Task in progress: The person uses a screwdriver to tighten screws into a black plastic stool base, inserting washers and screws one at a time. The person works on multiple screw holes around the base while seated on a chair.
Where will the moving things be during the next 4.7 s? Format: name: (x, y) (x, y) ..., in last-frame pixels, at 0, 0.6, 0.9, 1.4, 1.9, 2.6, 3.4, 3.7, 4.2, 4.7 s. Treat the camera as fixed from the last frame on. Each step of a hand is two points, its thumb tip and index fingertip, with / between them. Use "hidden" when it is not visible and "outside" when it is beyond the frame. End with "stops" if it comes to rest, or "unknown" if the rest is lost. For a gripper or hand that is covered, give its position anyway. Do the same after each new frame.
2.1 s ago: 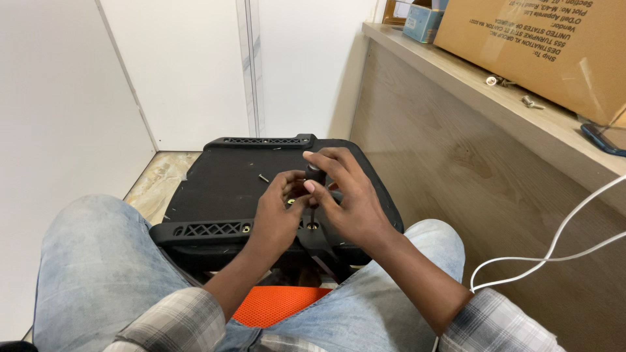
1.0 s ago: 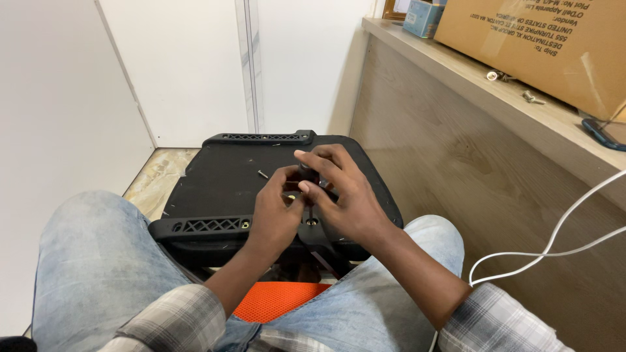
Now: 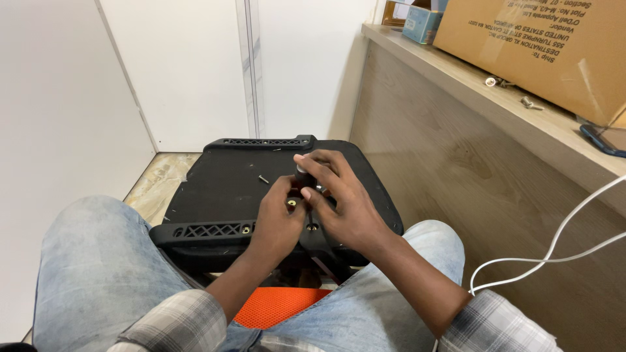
red and black screwdriver: (307, 188) (305, 190) (307, 188) (319, 189) (307, 187) (306, 181) (315, 180) (315, 183) stops
left hand: (306, 197)/(302, 182) (309, 198)/(307, 186) (311, 200)/(306, 188) (323, 201)/(316, 186) (317, 195)/(304, 182) (312, 190)/(299, 173) (321, 192)/(311, 179) (321, 195)/(315, 174) stops
right hand: (304, 192)/(295, 156) (300, 195)/(294, 162) (308, 192)/(298, 158) (320, 194)/(312, 161) (302, 189)/(292, 158) (301, 185)/(292, 152) (315, 192)/(310, 153) (314, 196)/(310, 159) (318, 189)/(316, 155) (314, 191)/(307, 157)

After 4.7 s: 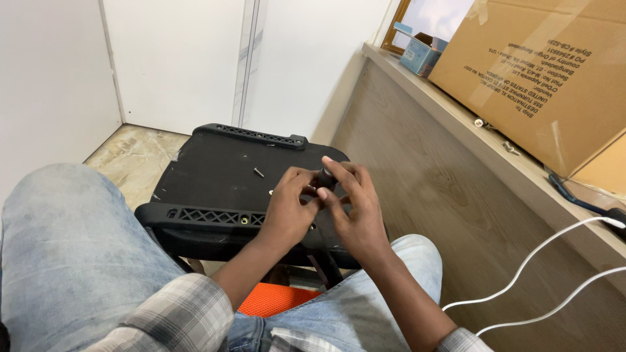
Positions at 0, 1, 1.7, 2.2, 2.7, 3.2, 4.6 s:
red and black screwdriver: (323, 188) (330, 190) (332, 186) (325, 188) (327, 190) (337, 187) (335, 188)
left hand: (324, 197)/(323, 176) (331, 203)/(325, 182) (330, 196)/(323, 180) (324, 198)/(323, 180) (329, 202)/(324, 185) (331, 203)/(330, 188) (328, 204)/(324, 192)
right hand: (324, 192)/(324, 159) (327, 192)/(329, 159) (333, 189)/(330, 156) (324, 194)/(328, 155) (336, 197)/(331, 162) (339, 196)/(345, 156) (330, 193)/(339, 156)

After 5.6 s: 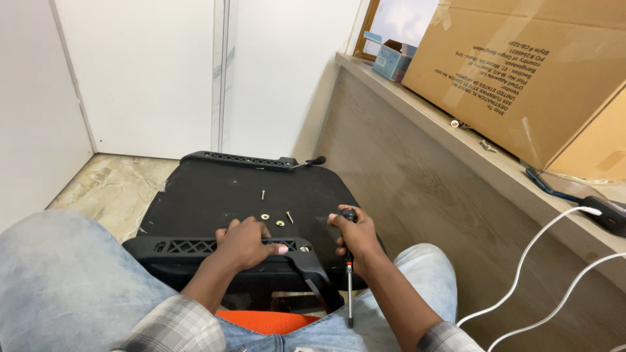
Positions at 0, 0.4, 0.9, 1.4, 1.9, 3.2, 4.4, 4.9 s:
red and black screwdriver: (349, 258) (344, 259) (340, 266) (330, 242) hidden (319, 216) stops
black chair seat with armrests: (257, 217) (263, 214) (267, 215) (264, 215) (264, 216) (263, 215) (254, 197) (254, 201)
metal screw: (290, 217) (290, 217) (290, 217) (290, 217) (286, 220) (234, 249) (249, 236) (243, 241)
left hand: (286, 254)/(267, 245) (291, 269)/(269, 245) (291, 268)/(271, 245) (291, 255)/(270, 243) (285, 258)/(269, 237) (238, 267)/(227, 239) (252, 255)/(241, 234) (251, 250)/(241, 230)
right hand: (332, 218)/(339, 208) (325, 223)/(330, 220) (316, 234)/(320, 235) (315, 227)/(321, 204) (295, 218)/(288, 205) (245, 231)/(245, 224) (255, 237)/(258, 234) (351, 209)/(364, 209)

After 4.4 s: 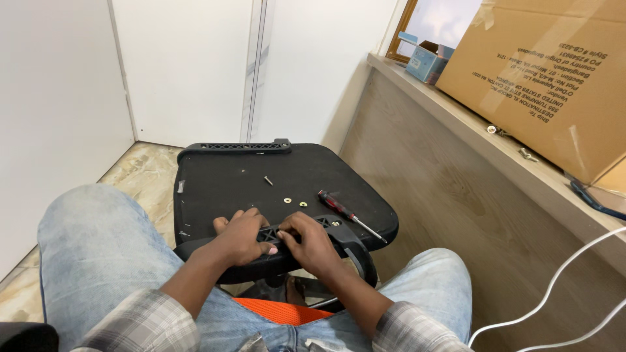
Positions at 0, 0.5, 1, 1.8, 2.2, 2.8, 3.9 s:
red and black screwdriver: (346, 212) (346, 212) (346, 212) (341, 229) (335, 216) (332, 215) (384, 204)
black chair seat with armrests: (281, 195) (280, 198) (284, 203) (284, 207) (283, 208) (288, 208) (288, 208)
metal screw: (277, 233) (270, 237) (270, 237) (270, 237) (266, 240) (261, 243) hidden
left hand: (276, 252)/(265, 229) (275, 247)/(266, 226) (253, 255)/(250, 231) (263, 266)/(255, 240) (267, 250)/(262, 248) (271, 252)/(264, 231) (270, 245)/(261, 242)
right hand: (279, 234)/(282, 231) (376, 212)/(390, 213) (378, 237)/(381, 244) (346, 224)/(354, 224) (336, 224)/(343, 212) (313, 205)/(320, 222) (383, 183)/(390, 186)

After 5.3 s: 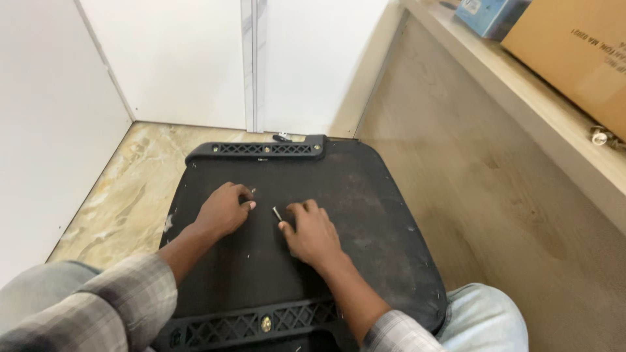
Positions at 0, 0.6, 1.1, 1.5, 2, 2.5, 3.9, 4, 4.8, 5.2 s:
red and black screwdriver: hidden hidden hidden hidden (355, 293) (333, 255) (333, 255) (326, 256) (304, 269) (307, 274)
metal screw: (266, 324) (266, 324) (266, 324) (266, 324) (266, 324) (266, 324) (277, 288) (273, 288) (278, 295) (284, 298)
metal screw: (277, 213) (277, 213) (277, 213) (273, 237) (293, 259) (315, 284) (315, 284) (315, 284) hidden hidden
small thin silver screw: (263, 159) (263, 159) (271, 177) (266, 193) (263, 241) hidden hidden hidden hidden hidden
left hand: (252, 204)/(247, 198) (261, 186)/(245, 191) (255, 184)/(244, 188) (255, 199)/(248, 200) (256, 238)/(249, 230) (301, 266)/(299, 256) (288, 282)/(283, 278) (291, 286)/(273, 280) (289, 286)/(286, 274) (288, 287)/(286, 271)
right hand: (282, 226)/(290, 209) (283, 258)/(286, 240) (286, 257)/(285, 244) (269, 242)/(272, 225) (295, 270)/(286, 262) (337, 267)/(332, 261) (336, 251)/(390, 200) (331, 253)/(381, 204) (296, 272)/(326, 235) (298, 276)/(322, 239)

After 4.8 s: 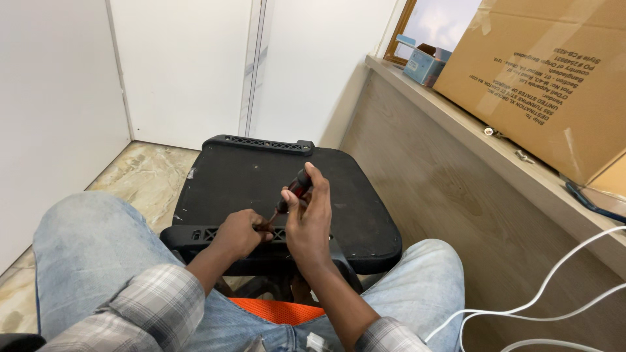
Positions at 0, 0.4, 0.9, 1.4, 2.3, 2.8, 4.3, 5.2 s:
red and black screwdriver: (291, 196) (293, 197) (290, 194) (277, 187) (269, 186) (277, 189) (274, 192) (282, 192)
right hand: (287, 190)/(309, 161) (288, 190)/(307, 160) (294, 179)/(309, 151) (277, 164)/(279, 139) (259, 181)/(264, 147) (267, 178)/(279, 134) (267, 188)/(279, 156) (274, 183)/(285, 138)

